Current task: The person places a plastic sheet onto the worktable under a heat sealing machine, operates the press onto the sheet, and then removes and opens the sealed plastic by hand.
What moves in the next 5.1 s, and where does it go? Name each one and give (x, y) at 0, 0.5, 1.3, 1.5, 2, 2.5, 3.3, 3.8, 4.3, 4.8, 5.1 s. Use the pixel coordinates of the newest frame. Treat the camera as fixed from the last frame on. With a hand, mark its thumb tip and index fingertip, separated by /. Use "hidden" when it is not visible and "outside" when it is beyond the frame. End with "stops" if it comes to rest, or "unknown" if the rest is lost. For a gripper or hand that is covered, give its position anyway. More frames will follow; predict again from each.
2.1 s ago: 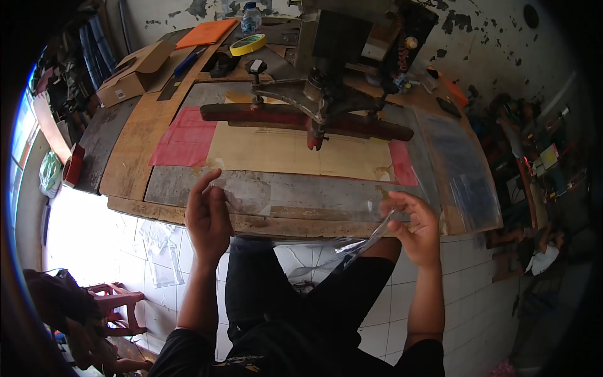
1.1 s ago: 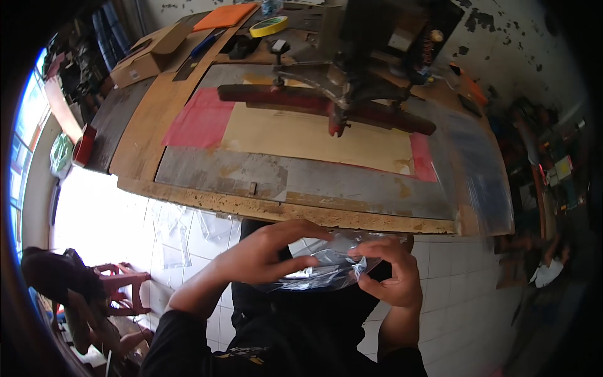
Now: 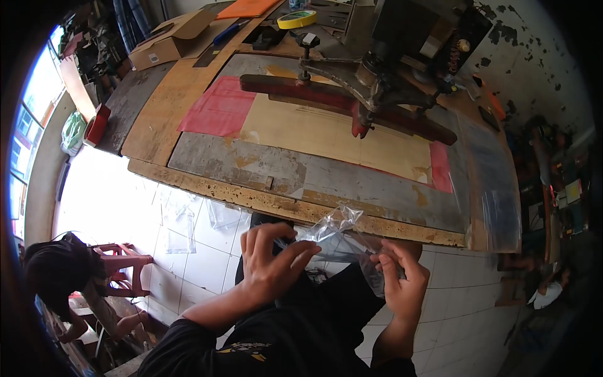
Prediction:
clear plastic sheet: (339, 243) (334, 262) (329, 252) (328, 247) (333, 249) (341, 254) (336, 261) (336, 279) (350, 259) (344, 242) (350, 228)
left hand: (306, 241)/(302, 239) (272, 236)/(342, 259) (312, 318)/(340, 235) (317, 285)/(346, 250) (317, 275)/(326, 258) (325, 267)/(329, 254) (337, 276)/(343, 266) (351, 267)/(352, 252) (291, 249)/(286, 247) (280, 198)/(273, 191) (299, 183)/(291, 173)
right hand: (383, 256)/(384, 244) (381, 271)/(380, 268) (380, 273)/(381, 265) (370, 280)/(370, 268) (366, 287)/(367, 268) (369, 288)/(368, 268) (346, 280)/(354, 262) (357, 259)/(361, 245) (427, 224)/(421, 223) (431, 217)/(427, 214) (439, 205)/(435, 202)

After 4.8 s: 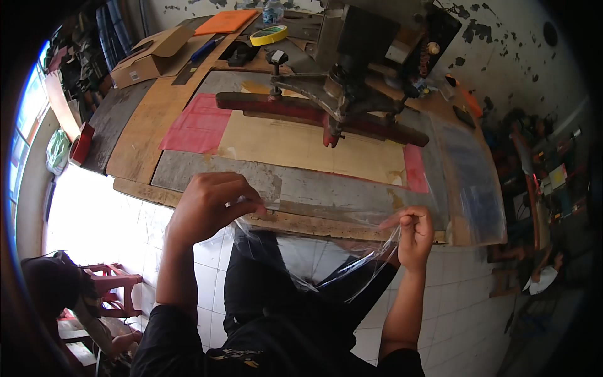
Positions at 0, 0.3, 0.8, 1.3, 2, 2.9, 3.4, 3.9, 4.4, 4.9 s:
clear plastic sheet: (320, 247) (326, 233) (333, 231) (334, 225) (329, 230) (330, 236) (316, 228) (313, 226) (317, 232) (317, 236)
left hand: (258, 209)/(250, 203) (273, 194)/(265, 185) (286, 177)/(288, 172) (276, 178)/(284, 160) (278, 179)/(289, 166) (278, 175)/(294, 166) (250, 153)/(264, 146) (241, 152)/(252, 145) (235, 154)/(245, 148) (227, 159)/(236, 151)
right hand: (404, 217)/(402, 215) (413, 205)/(408, 203) (417, 199)/(414, 198) (418, 204)/(420, 194) (389, 219)/(395, 214) (394, 222)/(400, 218) (398, 222)/(407, 200) (394, 228)/(402, 220) (408, 219)/(405, 226) (410, 217)/(406, 220)

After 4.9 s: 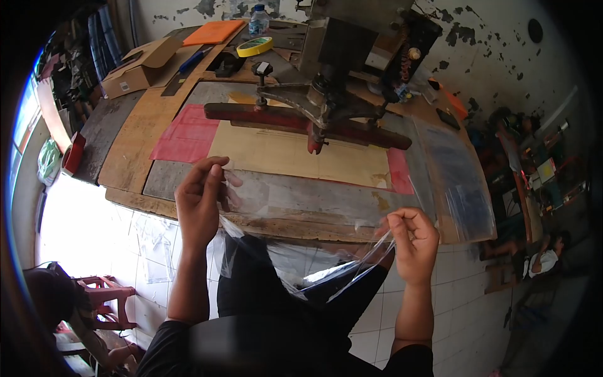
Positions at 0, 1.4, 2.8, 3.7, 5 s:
clear plastic sheet: (303, 238) (292, 234) (305, 241) (315, 238) (319, 236)
left hand: (216, 167)/(225, 160) (203, 170)/(214, 163) (251, 188)/(262, 189) (249, 193)/(255, 194) (234, 177)/(239, 178)
right hand: (393, 216)/(390, 219) (385, 230)/(382, 231) (385, 230)/(388, 228) (391, 228)/(389, 228) (400, 205)/(399, 205)

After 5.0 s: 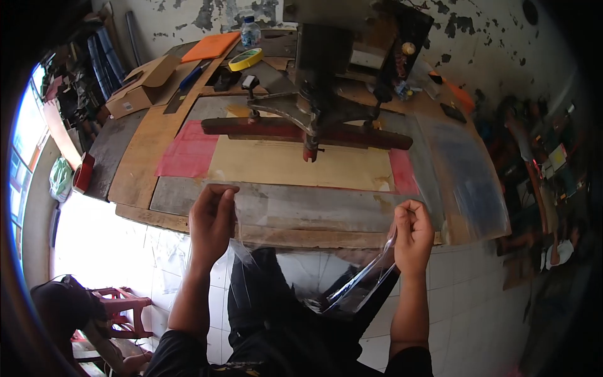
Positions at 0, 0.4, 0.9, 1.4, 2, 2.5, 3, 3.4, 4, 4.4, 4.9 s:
clear plastic sheet: (313, 245) (309, 227) (305, 209) (303, 212) (304, 203) (308, 196) (301, 197) (301, 197) (302, 196) (302, 198) (308, 197)
left hand: (227, 191)/(233, 191) (246, 161)/(241, 163) (250, 152)/(244, 150) (250, 152)/(249, 153) (248, 160)/(251, 153) (252, 156)/(254, 149) stops
right hand: (399, 209)/(398, 209) (374, 170)/(376, 175) (361, 160)/(366, 161) (358, 159)/(363, 160) (365, 162)/(362, 158) (367, 161)/(364, 154) stops

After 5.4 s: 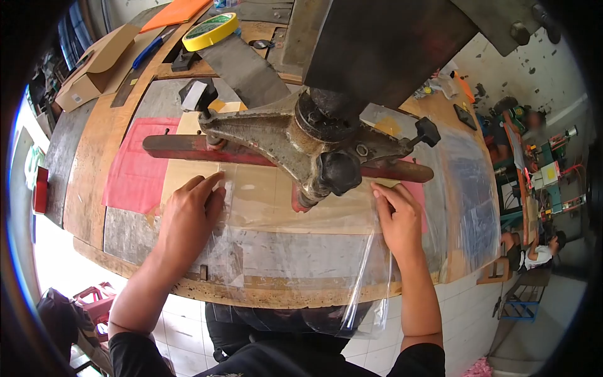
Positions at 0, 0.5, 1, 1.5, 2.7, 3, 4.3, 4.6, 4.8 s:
clear plastic sheet: (297, 253) (298, 257) (298, 262) (306, 264) (303, 262) (303, 263) (303, 257) stops
left hand: (220, 191)/(220, 174) (219, 190)/(218, 176) (216, 210)/(219, 188) (180, 270)/(180, 263) (178, 272)/(177, 275) stops
right hand: (380, 197)/(376, 185) (381, 199)/(378, 187) (387, 215)/(385, 204) (404, 264)/(402, 249) (413, 266)/(405, 259) (413, 265)/(404, 260) stops

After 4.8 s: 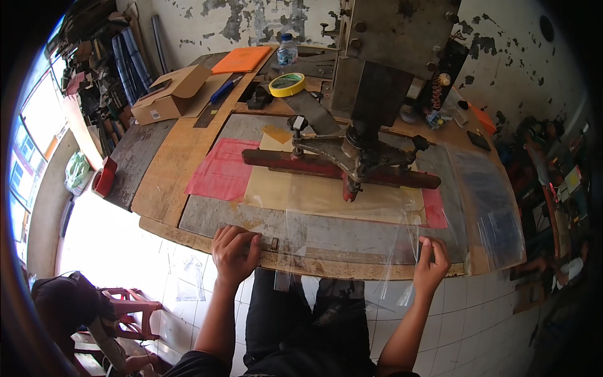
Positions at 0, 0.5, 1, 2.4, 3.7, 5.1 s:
clear plastic sheet: (349, 241) (349, 242) (349, 241) (347, 241) (348, 257) (356, 270)
left hand: (257, 236)/(255, 238) (257, 237)/(256, 238) (258, 236)/(255, 238) (255, 240)/(253, 236) (286, 230)/(285, 226) (293, 254)/(298, 233)
right hand: (428, 240)/(424, 240) (429, 239)/(425, 240) (428, 240)/(424, 241) (411, 200)/(412, 203) (429, 234)/(424, 232) (436, 248)/(426, 243)

